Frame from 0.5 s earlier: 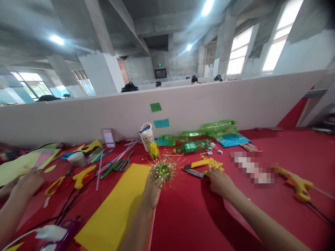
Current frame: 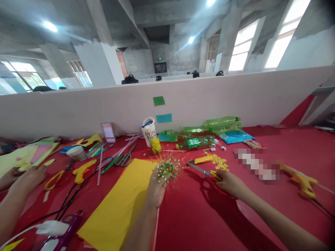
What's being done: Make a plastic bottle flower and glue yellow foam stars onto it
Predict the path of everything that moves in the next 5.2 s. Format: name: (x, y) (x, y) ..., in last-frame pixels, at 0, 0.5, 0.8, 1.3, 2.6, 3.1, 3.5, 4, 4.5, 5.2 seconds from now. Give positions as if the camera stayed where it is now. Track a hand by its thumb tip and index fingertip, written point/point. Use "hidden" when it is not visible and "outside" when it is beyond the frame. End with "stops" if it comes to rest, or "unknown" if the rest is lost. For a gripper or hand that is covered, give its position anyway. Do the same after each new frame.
large scissors with red and yellow handles: (209, 174) (210, 197) (211, 196) (212, 197) (210, 195) (210, 197) (211, 197) (211, 198) (216, 194) (211, 198)
right hand: (211, 178)/(217, 181) (211, 216)/(223, 224) (212, 212)/(225, 222) (212, 216)/(227, 222) (209, 214)/(226, 221) (209, 218)/(223, 223) (211, 217)/(226, 225) (210, 219)/(226, 225) (215, 212)/(228, 222) (211, 219)/(224, 229)

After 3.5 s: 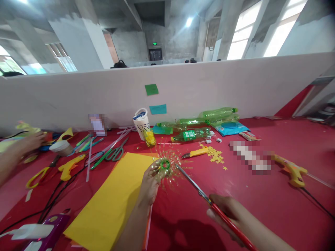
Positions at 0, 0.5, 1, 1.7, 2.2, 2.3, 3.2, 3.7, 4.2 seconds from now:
large scissors with red and yellow handles: (206, 198) (207, 199) (213, 195) (206, 200) (209, 197) (208, 195) (207, 194) (209, 195) (219, 182)
right hand: (205, 214)/(220, 221) (204, 216)/(221, 221) (210, 209)/(222, 218) (206, 217)/(218, 225) (209, 212)/(221, 219) (207, 210)/(221, 217) (208, 211)/(220, 217) (210, 210)/(222, 212) (218, 196)/(228, 204)

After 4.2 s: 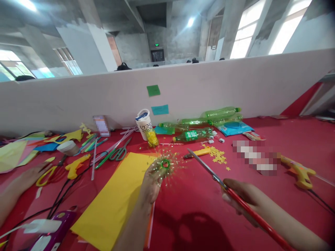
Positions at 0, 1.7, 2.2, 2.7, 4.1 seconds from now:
large scissors with red and yellow handles: (220, 182) hidden hidden (204, 203) (210, 196)

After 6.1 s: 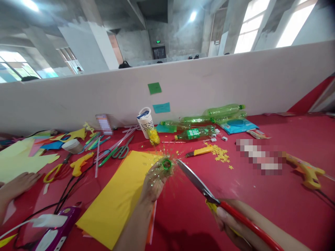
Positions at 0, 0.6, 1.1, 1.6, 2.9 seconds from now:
green plastic bottle flower: (167, 165) (166, 165) (167, 165) (166, 166) (163, 174)
large scissors with red and yellow handles: (212, 199) (210, 185) (212, 177) (218, 184) (208, 202)
left hand: (165, 167)/(164, 154) (163, 166)/(162, 155) (164, 167)/(162, 154) (162, 167)/(162, 156) (157, 176)/(160, 168)
right hand: (215, 206)/(222, 229) (216, 196)/(219, 187) (216, 187)/(222, 177) (217, 198)/(226, 202) (214, 213)/(229, 231)

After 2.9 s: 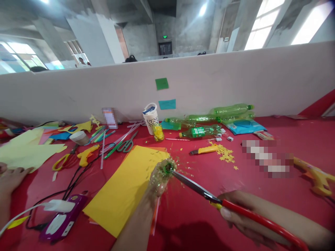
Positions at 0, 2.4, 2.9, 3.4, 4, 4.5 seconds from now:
green plastic bottle flower: (169, 169) hidden hidden (166, 167) (173, 160) (176, 159)
large scissors with red and yellow handles: (214, 199) (212, 199) (212, 200) (220, 180) (211, 173) (208, 171)
right hand: (221, 210)/(235, 229) (220, 207)/(229, 227) (215, 208)/(228, 224) (219, 194)/(234, 201) (218, 180)/(223, 183) (214, 176)/(218, 175)

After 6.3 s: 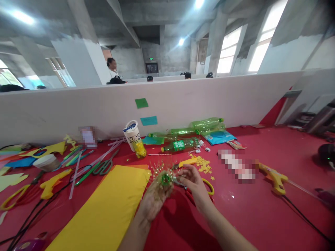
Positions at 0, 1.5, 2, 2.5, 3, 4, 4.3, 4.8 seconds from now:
green plastic bottle flower: (166, 178) (167, 180) (165, 178) (161, 177) (159, 178) (158, 179) (159, 180) (156, 176)
left hand: (162, 180)/(164, 174) (170, 185)/(167, 173) (169, 185)/(165, 172) (165, 181)/(161, 173) (163, 183)/(158, 176) unknown
right hand: (180, 178)/(183, 168) (185, 180)/(184, 170) (178, 180)/(172, 180) (176, 176)/(170, 174) (170, 180)/(167, 177) (172, 176)/(172, 181) (180, 168)/(180, 173) (204, 193)/(195, 189)

